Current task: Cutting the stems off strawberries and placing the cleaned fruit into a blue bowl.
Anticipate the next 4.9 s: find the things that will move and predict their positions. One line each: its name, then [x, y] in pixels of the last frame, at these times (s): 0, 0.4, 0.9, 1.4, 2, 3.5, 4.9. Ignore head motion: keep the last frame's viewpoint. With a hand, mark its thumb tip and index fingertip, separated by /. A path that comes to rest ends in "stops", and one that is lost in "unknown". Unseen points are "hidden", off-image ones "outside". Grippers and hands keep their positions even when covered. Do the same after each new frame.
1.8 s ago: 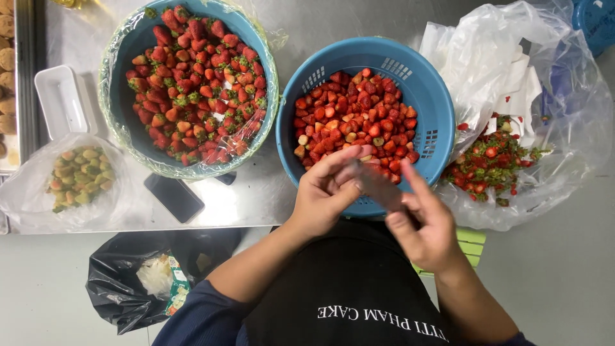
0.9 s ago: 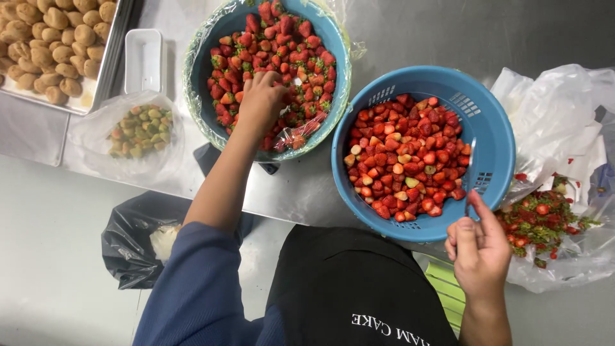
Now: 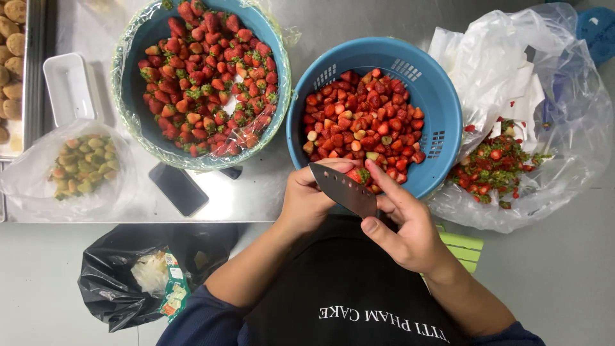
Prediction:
black-handled kitchen knife: [357, 200] [362, 195] [456, 174] [520, 176] [367, 206] [517, 184] [526, 164]
red strawberry: [357, 176] [357, 177] [362, 178] [364, 168] [367, 181] [373, 178] [366, 165]
left hand: [349, 189]/[349, 168] [355, 190]/[354, 180] [348, 185]/[356, 160] [351, 164]/[367, 159] [357, 197]/[361, 169] [367, 186]/[373, 162] [355, 163]/[370, 153]
right hand: [365, 223]/[373, 165] [372, 226]/[373, 170] [463, 189]/[441, 185] [530, 173]/[509, 178] [373, 225]/[383, 173] [525, 180]/[535, 159] [535, 171]/[510, 168]

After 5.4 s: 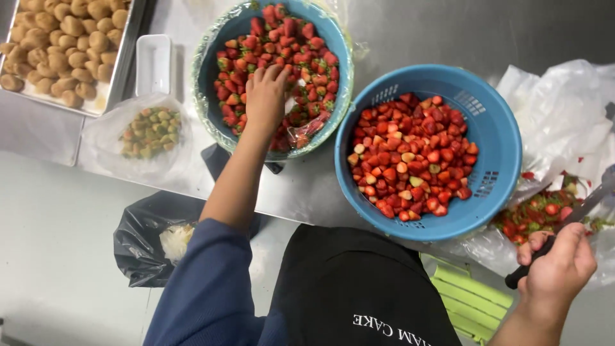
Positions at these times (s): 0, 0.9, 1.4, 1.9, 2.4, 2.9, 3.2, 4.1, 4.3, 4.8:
black-handled kitchen knife: [567, 223] [395, 221] [404, 232] [423, 222] [584, 257] [574, 238] [514, 201] [446, 202] [413, 211] [404, 226]
red strawberry: hidden [398, 200] [409, 209] [416, 196] [422, 184] hidden hidden hidden hidden hidden
red strawberry: hidden hidden hidden hidden hidden hidden hidden [330, 133] [373, 179] [401, 209]
left hand: [285, 93]/[286, 67] [384, 211]/[389, 192] [393, 221]/[396, 205] [404, 224]/[409, 213] [413, 191]/[425, 169] [268, 110]/[267, 111] [268, 110]/[264, 110] [328, 142]/[328, 122] [370, 191]/[372, 169] [387, 218]/[392, 201]
right hand: [579, 228]/[557, 215] [405, 249]/[419, 189] [410, 258]/[422, 204] [426, 248]/[435, 205] outside/[588, 244] [592, 237]/[581, 229] [518, 204]/[506, 202] [453, 219]/[447, 186] [429, 242]/[422, 191] [421, 255]/[416, 202]

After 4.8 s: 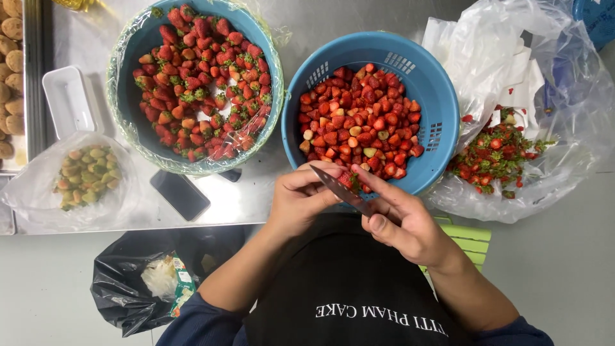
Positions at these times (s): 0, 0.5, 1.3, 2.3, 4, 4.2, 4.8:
black-handled kitchen knife: [352, 198] [352, 206] [430, 167] [364, 212] [508, 151] [464, 142] [398, 152]
left hand: [337, 194]/[337, 175] [340, 200]/[336, 180] [341, 200]/[342, 179] [347, 195]/[350, 171] unknown
right hand: [372, 221]/[358, 170] [368, 228]/[361, 170] [431, 186]/[427, 156] [376, 227]/[379, 178] [508, 152]/[510, 135] [465, 149]/[459, 130] [401, 168]/[401, 146]

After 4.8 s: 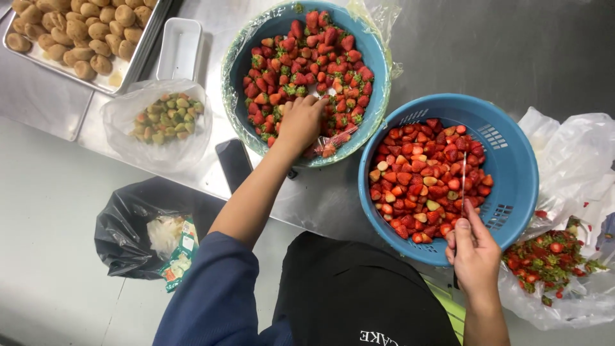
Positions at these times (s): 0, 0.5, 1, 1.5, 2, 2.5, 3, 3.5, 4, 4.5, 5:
black-handled kitchen knife: [462, 207] [454, 208] [445, 210] [432, 227] [431, 236] [441, 220] [575, 260] [497, 238] [427, 247] [525, 243] [573, 265]
red strawberry: hidden hidden [403, 164] [429, 208] [431, 217] [447, 235] [442, 219] [437, 223] [427, 224] [440, 221] [438, 221]
left hand: [317, 112]/[324, 100] [328, 102]/[331, 89] [394, 169]/[397, 158] [418, 221]/[426, 201] [416, 224]/[420, 210] [433, 238]/[441, 231] [430, 226]/[441, 199] [427, 230]/[431, 205] [419, 230]/[427, 212] [427, 225]/[441, 206] [429, 223]/[448, 207]
right hand: [461, 222]/[466, 202] [452, 226]/[458, 205] [449, 233]/[459, 193] [443, 259]/[446, 213] [446, 266]/[442, 218] [451, 258]/[444, 220] [578, 264]/[553, 261] [497, 270]/[511, 239] [424, 269]/[445, 230] [533, 259]/[506, 236] [576, 272]/[569, 251]

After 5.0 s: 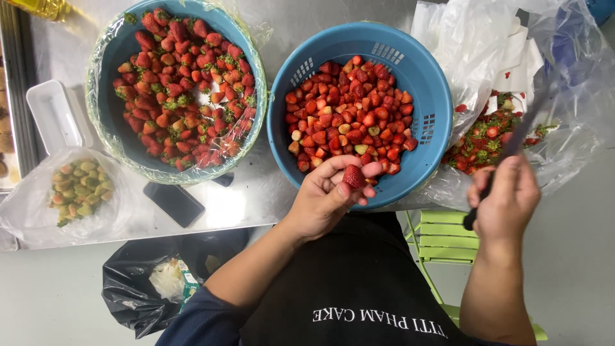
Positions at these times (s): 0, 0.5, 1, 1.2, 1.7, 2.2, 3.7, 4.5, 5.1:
black-handled kitchen knife: [509, 152] [422, 169] [425, 162] [416, 162] [366, 169] [351, 188] [485, 151] [373, 190] [361, 187]
red strawberry: hidden hidden hidden hidden [290, 149] [347, 172] [358, 164] [350, 183] [367, 179]
left hand: [343, 184]/[359, 157] [334, 159]/[321, 128] [210, 154]/[216, 142] [212, 147]/[210, 139] [287, 160]/[283, 136] [341, 190]/[336, 169] [347, 173]/[356, 152] [341, 188]/[345, 169] [361, 195]/[361, 182]
right hand: [512, 158]/[502, 139] [424, 197]/[416, 165] [429, 172]/[417, 151] [420, 175]/[411, 146] [377, 197]/[366, 161] [366, 217]/[362, 165] [494, 154]/[474, 162] [395, 216]/[388, 167] [364, 215]/[373, 175]

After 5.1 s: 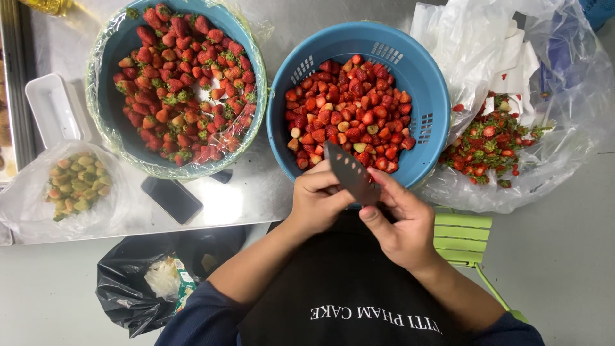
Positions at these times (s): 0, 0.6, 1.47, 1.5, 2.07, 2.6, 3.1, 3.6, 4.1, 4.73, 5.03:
black-handled kitchen knife: [359, 185] [511, 153] [355, 185] [356, 183] [519, 157] [461, 142] [379, 143] [331, 183] [337, 204] [422, 160] [502, 152]
red strawberry: [365, 177] [354, 164] [365, 171] [366, 171] [363, 168] hidden hidden hidden hidden hidden hidden
red strawberry: hidden hidden hidden hidden hidden hidden [204, 105] [334, 162] [336, 179] [344, 179] [339, 143]
left hand: [359, 193]/[359, 180] [346, 170]/[354, 145] [352, 190]/[354, 173] [353, 191]/[356, 176] [353, 178]/[350, 140] [203, 109]/[201, 96] [211, 113]/[204, 100] [322, 176]/[324, 156] [332, 193]/[326, 176] [331, 177]/[347, 170] [328, 142]/[340, 141]
right hand: [362, 212]/[372, 172] [515, 144]/[516, 125] [361, 206]/[372, 163] [362, 204]/[373, 163] [531, 146]/[537, 128] [467, 140]/[455, 154] [383, 167]/[374, 142] [351, 210]/[345, 156] [350, 229]/[348, 171] [418, 170]/[414, 150] [533, 131]/[501, 145]

